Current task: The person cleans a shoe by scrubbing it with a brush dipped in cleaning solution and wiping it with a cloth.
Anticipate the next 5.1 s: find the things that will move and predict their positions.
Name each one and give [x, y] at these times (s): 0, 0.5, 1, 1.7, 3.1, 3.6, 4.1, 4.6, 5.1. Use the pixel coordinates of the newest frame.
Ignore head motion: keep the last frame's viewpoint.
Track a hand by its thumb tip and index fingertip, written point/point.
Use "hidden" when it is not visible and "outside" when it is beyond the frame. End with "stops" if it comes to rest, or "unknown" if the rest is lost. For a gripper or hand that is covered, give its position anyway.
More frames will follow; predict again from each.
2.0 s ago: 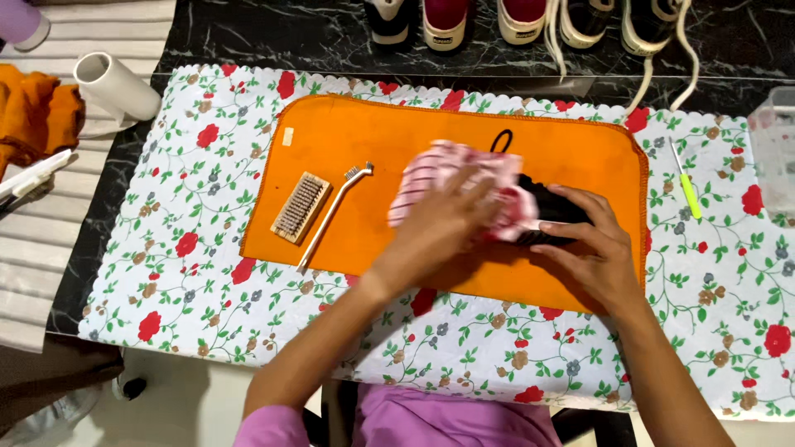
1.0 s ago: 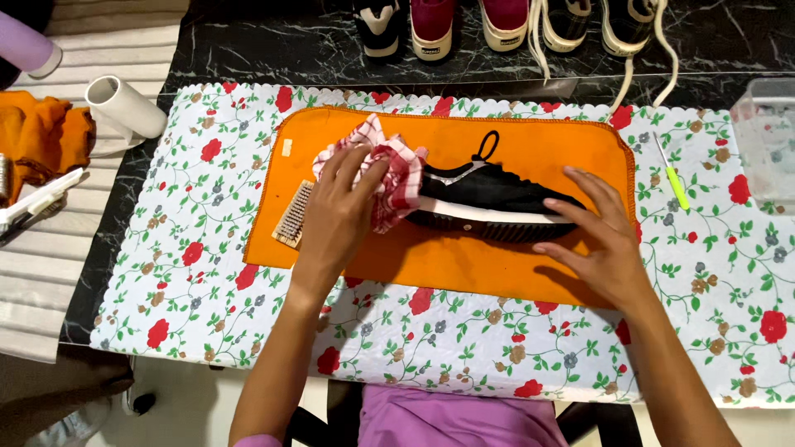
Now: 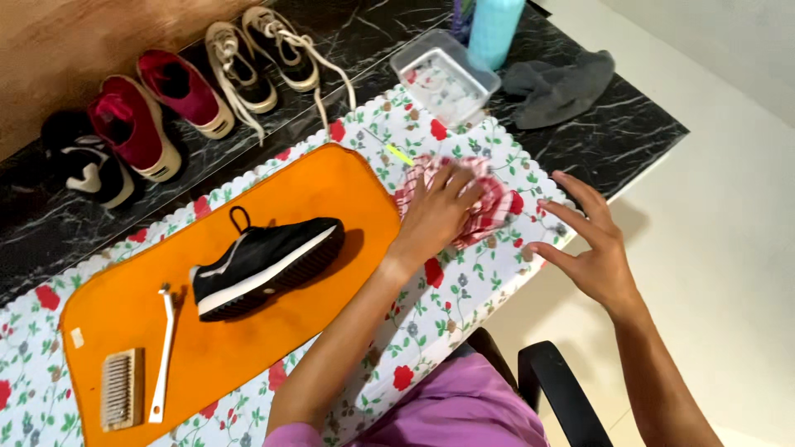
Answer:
black sneaker with white sole: [266, 266] [266, 266] [263, 264] [262, 264] [282, 281] [259, 275] [259, 274] [266, 282] [258, 276]
left hand: [465, 216]/[479, 190] [387, 232]/[377, 192] [246, 319]/[185, 271] [283, 339]/[224, 306] [216, 298]/[211, 260] [211, 297]/[189, 263] [221, 300]/[193, 269] [149, 351]/[92, 335] [152, 358]/[98, 351]
right hand: [528, 243]/[538, 203] [446, 252]/[445, 212] [320, 261]/[311, 219] [264, 230]/[291, 179] [288, 272]/[254, 234] [310, 244]/[286, 243] [325, 268]/[300, 253] [331, 274]/[305, 273] [311, 238]/[292, 247]

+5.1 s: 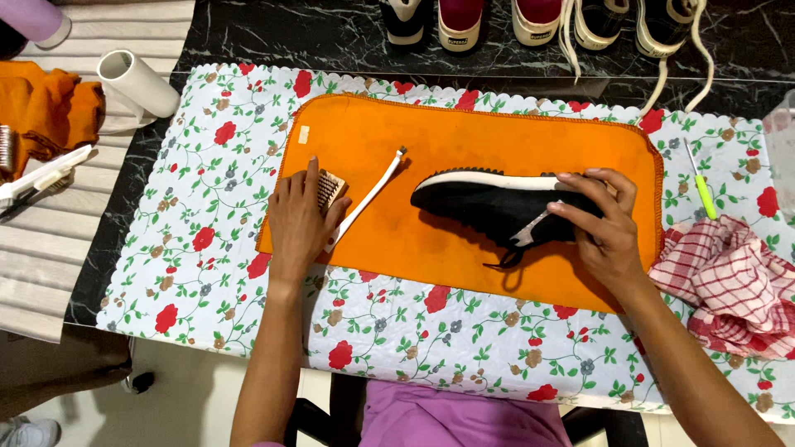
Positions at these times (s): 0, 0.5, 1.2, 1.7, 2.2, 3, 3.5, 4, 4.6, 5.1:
black sneaker with white sole: [507, 211] [507, 215] [508, 205] [525, 207] [525, 207] [525, 207] [525, 207] [525, 207] [512, 210] [516, 211]
wooden scrub brush: [322, 197] [325, 196] [331, 190] [341, 174] [726, 126] outside outside outside [449, 183] [459, 177]
left hand: [347, 198]/[317, 160] [338, 207]/[313, 169] [343, 211]/[316, 167] [337, 199]/[294, 159] [567, 145]/[595, 116] [782, 166]/[776, 181] outside [653, 144]/[763, 117] [441, 221]/[466, 175] [495, 216]/[481, 162]
right hand: [564, 211]/[548, 207] [542, 244]/[532, 226] [532, 249]/[536, 208] [566, 258]/[593, 201] [704, 315]/[766, 271] outside [783, 410]/outside [620, 304]/[643, 270] [547, 235]/[548, 194] [551, 235]/[550, 194]

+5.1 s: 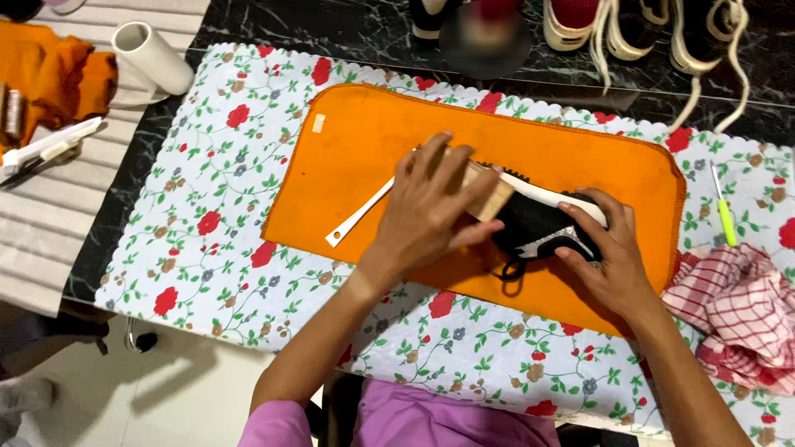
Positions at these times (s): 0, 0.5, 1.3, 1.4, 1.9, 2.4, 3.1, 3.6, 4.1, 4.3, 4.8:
black sneaker with white sole: [527, 221] [522, 212] [540, 224] [528, 219] [537, 220] [530, 209] [529, 199] stops
wooden scrub brush: [477, 186] [409, 155] [500, 182] [475, 171] [492, 192] [488, 215] [438, 173] [439, 178] [432, 167] [401, 149] [429, 173]
left hand: [504, 224]/[496, 169] [447, 175]/[427, 134] [535, 224]/[537, 184] [512, 212]/[509, 166] [524, 234]/[528, 187] [521, 257]/[527, 225] [486, 207]/[469, 179] [479, 225]/[474, 204] [475, 218]/[459, 175] [444, 178]/[422, 134] [460, 204]/[459, 158]
right hand: [559, 247]/[563, 205] [557, 246]/[562, 203] [547, 262]/[546, 224] [551, 260]/[547, 223] [563, 248]/[549, 220] [562, 243]/[546, 217] [570, 230]/[552, 203] [573, 226]/[554, 201] [574, 227]/[556, 201] [571, 229]/[555, 203] [566, 229]/[550, 202]

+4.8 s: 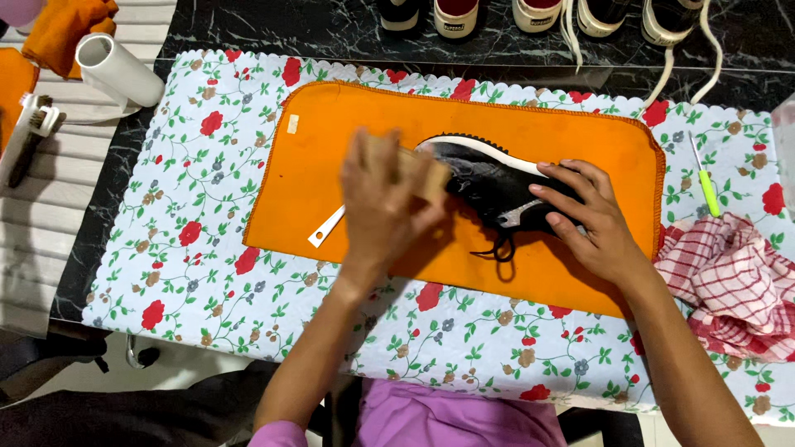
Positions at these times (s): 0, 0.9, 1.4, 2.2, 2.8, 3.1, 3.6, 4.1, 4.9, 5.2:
black sneaker with white sole: [504, 185] [517, 191] [508, 191] [502, 184] [502, 183] [507, 190] [516, 205] [500, 197] [519, 210] [497, 196]
wooden scrub brush: [405, 168] [477, 189] [441, 169] [405, 159] [388, 157] [447, 176] [462, 165] [397, 152] [477, 177] [357, 162]
left hand: [440, 197]/[433, 150] [511, 228]/[513, 179] [482, 207]/[474, 153] [443, 194]/[424, 150] [431, 183]/[404, 138] [486, 216]/[467, 157] [504, 202]/[484, 142] [447, 161]/[413, 124] [527, 205]/[493, 156] [405, 169]/[366, 140]
right hand: [548, 213]/[530, 188] [548, 217]/[530, 190] [548, 216]/[531, 189] [550, 213]/[533, 187] [553, 213]/[535, 188] [550, 216]/[534, 192] [545, 225]/[530, 202] [540, 227]/[525, 204] stops

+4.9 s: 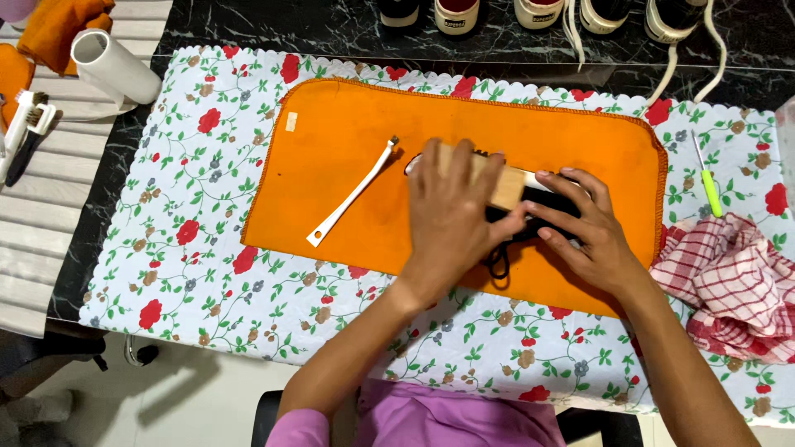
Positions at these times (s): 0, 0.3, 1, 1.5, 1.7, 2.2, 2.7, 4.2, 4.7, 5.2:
black sneaker with white sole: [522, 209] [499, 195] [501, 197] [501, 196] [505, 200] [502, 197] [500, 197] [516, 209] [504, 200] [501, 192]
wooden scrub brush: [479, 175] [358, 159] [381, 134] [370, 142] [433, 154] [420, 150] [391, 149] [500, 160] [439, 158] [395, 159]
left hand: [530, 205]/[496, 154] [407, 167]/[367, 138] [425, 149]/[390, 113] [416, 151]/[379, 126] [481, 182]/[448, 133] [472, 181]/[442, 128] [446, 162]/[404, 128] [543, 190]/[515, 148] [483, 189]/[455, 137] [438, 188]/[408, 138]

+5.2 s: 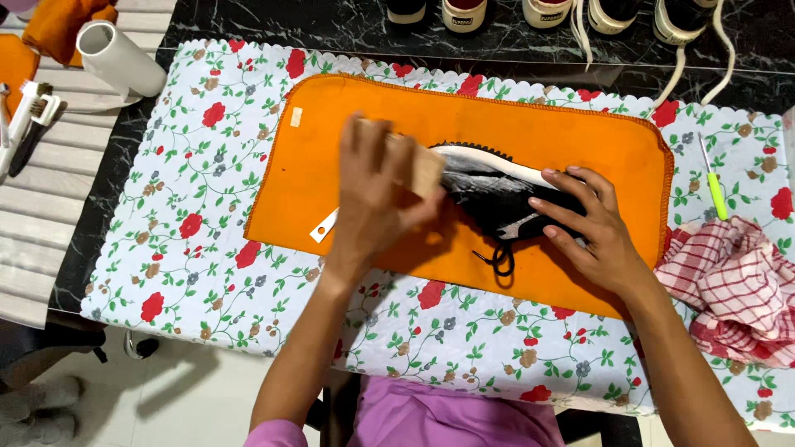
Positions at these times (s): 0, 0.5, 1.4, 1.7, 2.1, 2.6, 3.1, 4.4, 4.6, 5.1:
wooden scrub brush: [401, 158] [386, 162] [389, 159] [439, 194] [408, 175] [399, 166] [401, 168] [349, 199] [361, 208] [362, 214]
left hand: [443, 188]/[415, 137] [428, 192]/[398, 155] [442, 203]/[402, 157] [470, 233]/[458, 198] [455, 226]/[425, 181] [448, 219]/[415, 166] [436, 204]/[410, 172] [378, 232]/[338, 180] [386, 247]/[349, 204] [384, 260]/[368, 178]

